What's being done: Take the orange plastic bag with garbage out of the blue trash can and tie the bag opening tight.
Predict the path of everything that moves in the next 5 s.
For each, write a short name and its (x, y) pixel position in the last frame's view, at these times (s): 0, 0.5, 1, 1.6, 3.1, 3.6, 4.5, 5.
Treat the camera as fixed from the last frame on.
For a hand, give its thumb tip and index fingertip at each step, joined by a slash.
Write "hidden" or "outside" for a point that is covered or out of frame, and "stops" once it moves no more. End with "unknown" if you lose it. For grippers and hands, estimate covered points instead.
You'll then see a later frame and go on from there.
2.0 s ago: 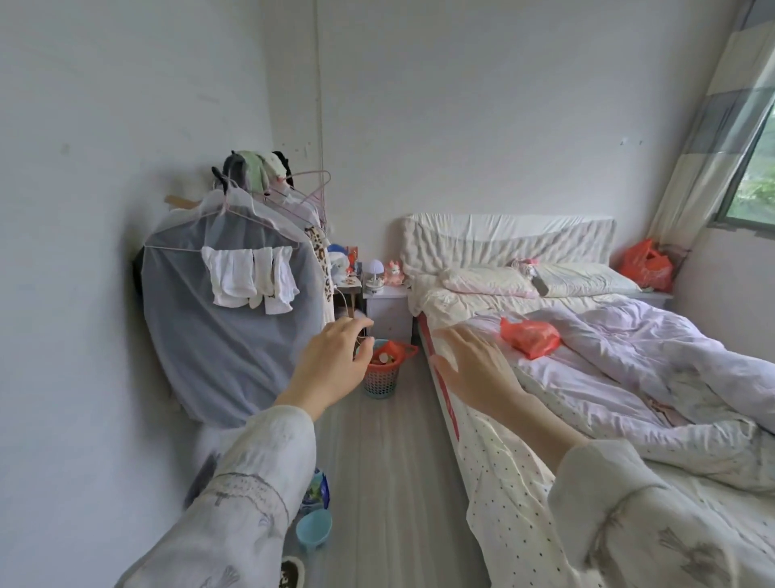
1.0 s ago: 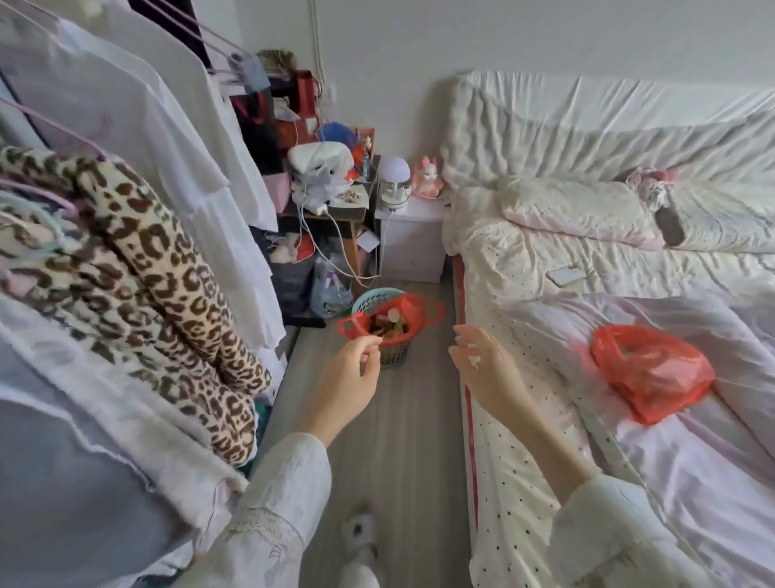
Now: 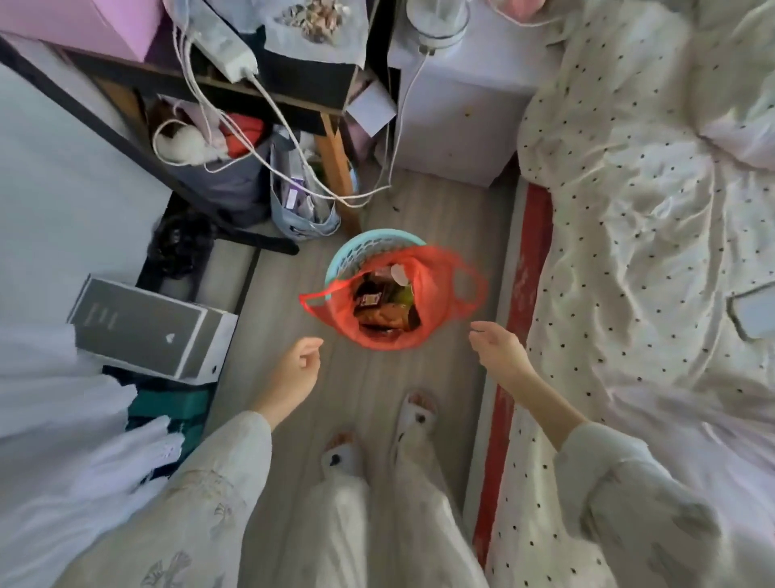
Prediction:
orange plastic garbage bag with snack packaging: (390, 297) (395, 297) (395, 292) (392, 284) (397, 255) (411, 507) (343, 512) (352, 462)
left hand: (314, 353)/(322, 344) (319, 313)/(307, 288) (324, 318)/(320, 323) (343, 281)/(343, 274) (304, 164)/(323, 167) (298, 387)/(314, 404) (294, 486)/(301, 477) (324, 417)/(321, 410)
right hand: (473, 332)/(469, 324) (455, 298)/(469, 308) (455, 295)/(453, 289) (437, 259)/(433, 269) (522, 154)/(488, 171) (582, 455)/(552, 493) (400, 512)/(396, 507) (382, 424)/(400, 394)

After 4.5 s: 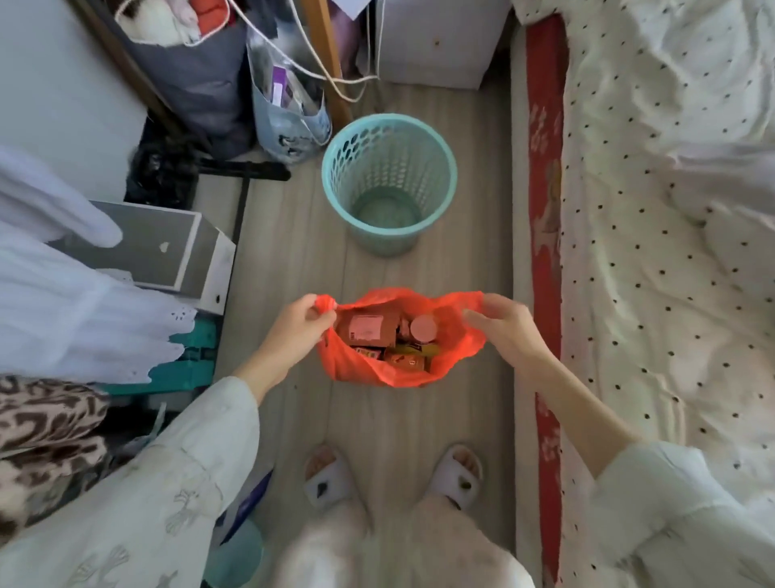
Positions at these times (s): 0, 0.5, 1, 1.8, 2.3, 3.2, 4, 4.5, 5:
orange plastic garbage bag with snack packaging: (396, 338) (390, 332) (386, 348) (380, 348) (381, 339) (388, 344) (384, 341) (384, 346) (389, 350)
left hand: (334, 312)/(341, 304) (355, 255)/(350, 247) (334, 262)/(337, 260) (311, 274)/(310, 276) (360, 315)/(350, 284) (345, 293)/(353, 296) (351, 298)/(353, 287) (352, 291)/(357, 302) (359, 301)/(361, 304)
right hand: (464, 314)/(459, 310) (420, 266)/(434, 231) (426, 292)/(454, 264) (451, 273)/(432, 288) (426, 277)/(425, 282) (442, 284)/(427, 296) (421, 292)/(413, 291) (421, 290)/(411, 304) (410, 305)/(401, 313)

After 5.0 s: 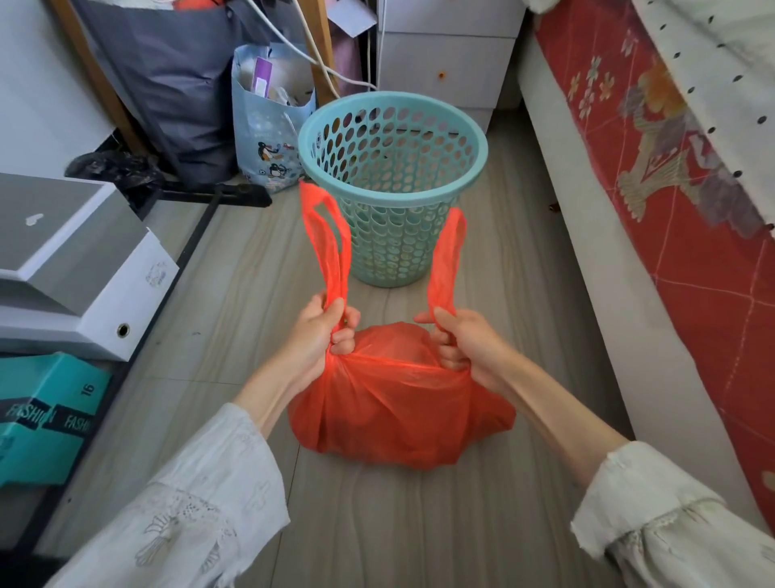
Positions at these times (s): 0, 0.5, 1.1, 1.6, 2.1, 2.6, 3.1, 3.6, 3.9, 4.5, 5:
orange plastic garbage bag with snack packaging: (396, 394) (398, 395) (402, 394) (400, 398) (399, 394) (399, 389) (396, 390) (398, 389) (416, 400) stops
left hand: (342, 299)/(345, 300) (351, 288)/(374, 307) (396, 317)/(376, 350) (383, 331)/(390, 353) (396, 353)/(395, 342) (377, 314)/(381, 287) (348, 271)/(343, 275) (263, 303)/(277, 324) (264, 311)/(277, 329) (286, 302)/(310, 303) (340, 334)/(365, 342)
right hand: (432, 309)/(418, 320) (431, 318)/(437, 329) (425, 287)/(438, 324) (424, 301)/(444, 323) (437, 289)/(456, 316) (436, 306)/(434, 312) (462, 274)/(448, 287) (527, 336)/(527, 336) (550, 350)/(549, 353) (550, 320)/(508, 320) (465, 337)/(464, 336)

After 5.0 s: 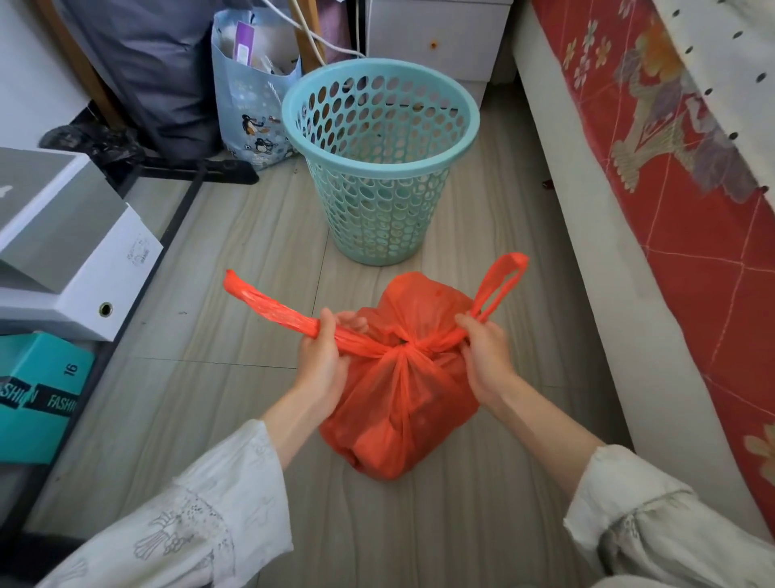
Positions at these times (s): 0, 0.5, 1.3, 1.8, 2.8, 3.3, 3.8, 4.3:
orange plastic garbage bag with snack packaging: (402, 373) (380, 372) (389, 388) (384, 379) (389, 379) (387, 380) (392, 378) (379, 378)
left hand: (328, 309)/(353, 317) (296, 275)/(313, 305) (322, 291)/(328, 321) (336, 252)/(362, 251) (348, 280)/(347, 313) (316, 273)/(351, 294) (405, 355)/(409, 337) (412, 346)/(411, 331)
right hand: (455, 312)/(454, 311) (436, 276)/(429, 308) (430, 304)/(426, 323) (358, 342)/(346, 332) (403, 307)/(405, 327) (410, 311)/(422, 328) (420, 307)/(424, 332) (416, 309)/(415, 328)

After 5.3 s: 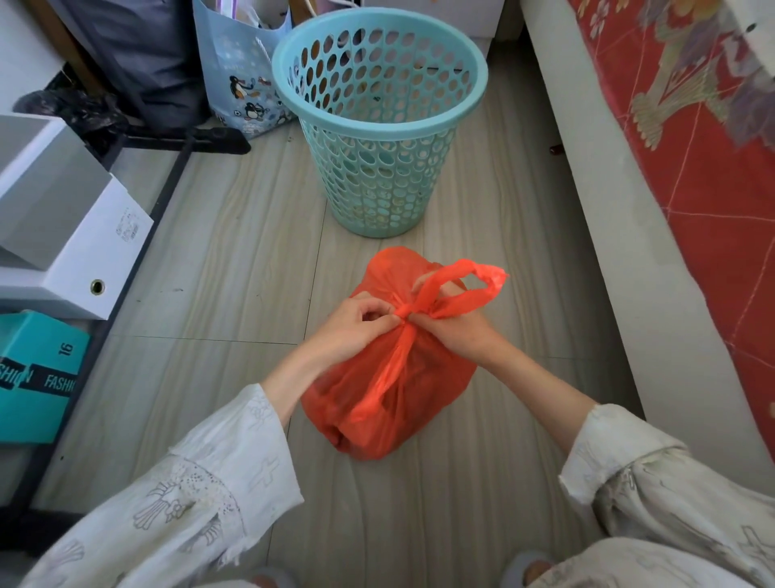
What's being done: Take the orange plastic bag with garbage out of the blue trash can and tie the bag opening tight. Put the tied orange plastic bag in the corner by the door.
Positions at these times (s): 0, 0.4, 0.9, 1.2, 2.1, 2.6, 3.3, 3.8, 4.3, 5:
orange plastic garbage bag with snack packaging: (389, 356) (395, 358) (394, 358) (390, 356) (418, 323) (403, 366) (363, 510) hidden hidden hidden
left hand: (399, 319)/(403, 320) (403, 317)/(408, 316) (401, 312)/(401, 302) (393, 303)/(389, 309) (428, 320)/(421, 331) (396, 367)/(385, 371) unknown
right hand: (406, 311)/(409, 296) (411, 311)/(413, 297) (406, 313)/(402, 297) (407, 297)/(409, 294) (456, 269)/(463, 261) (460, 309)/(464, 297) unknown

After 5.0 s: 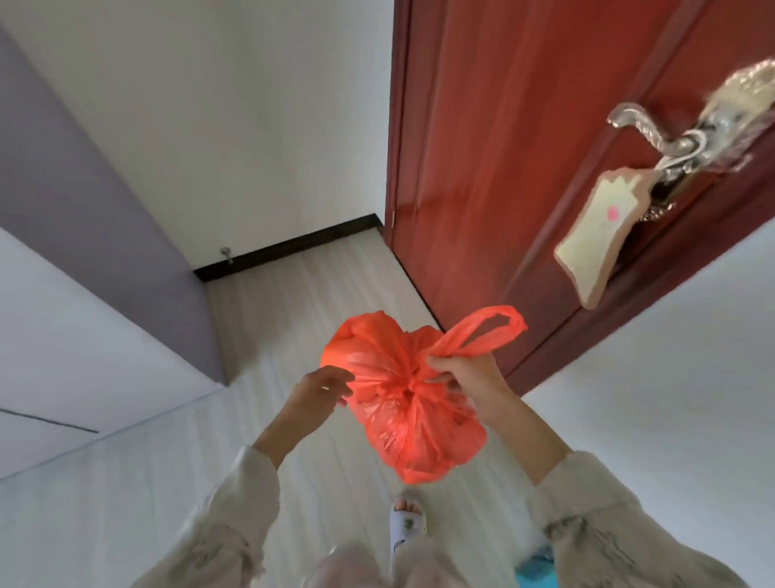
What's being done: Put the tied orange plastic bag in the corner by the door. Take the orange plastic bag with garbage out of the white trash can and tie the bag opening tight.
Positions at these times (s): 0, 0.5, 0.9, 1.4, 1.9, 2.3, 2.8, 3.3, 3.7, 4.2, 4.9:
orange plastic garbage bag with snack packaging: (404, 393) (373, 278) (353, 233) (366, 235) (369, 255) (369, 248) (363, 250) (363, 250) (363, 250) hidden hidden
left hand: (333, 385)/(354, 382) (315, 232)/(326, 228) (306, 171)/(313, 169) (325, 193)/(329, 191) (340, 229)/(344, 229) (339, 228)/(344, 227) (334, 212)/(338, 216) (293, 188)/(296, 188) (228, 241)/(230, 234) (9, 461)/(11, 447) outside
right hand: (422, 359)/(426, 355) (376, 204)/(378, 208) (358, 154)/(360, 153) (358, 188)/(359, 185) (364, 216)/(364, 215) (369, 209)/(368, 210) (362, 194)/(361, 200) (315, 159)/(312, 158) (235, 192)/(239, 203) outside/(15, 364) outside

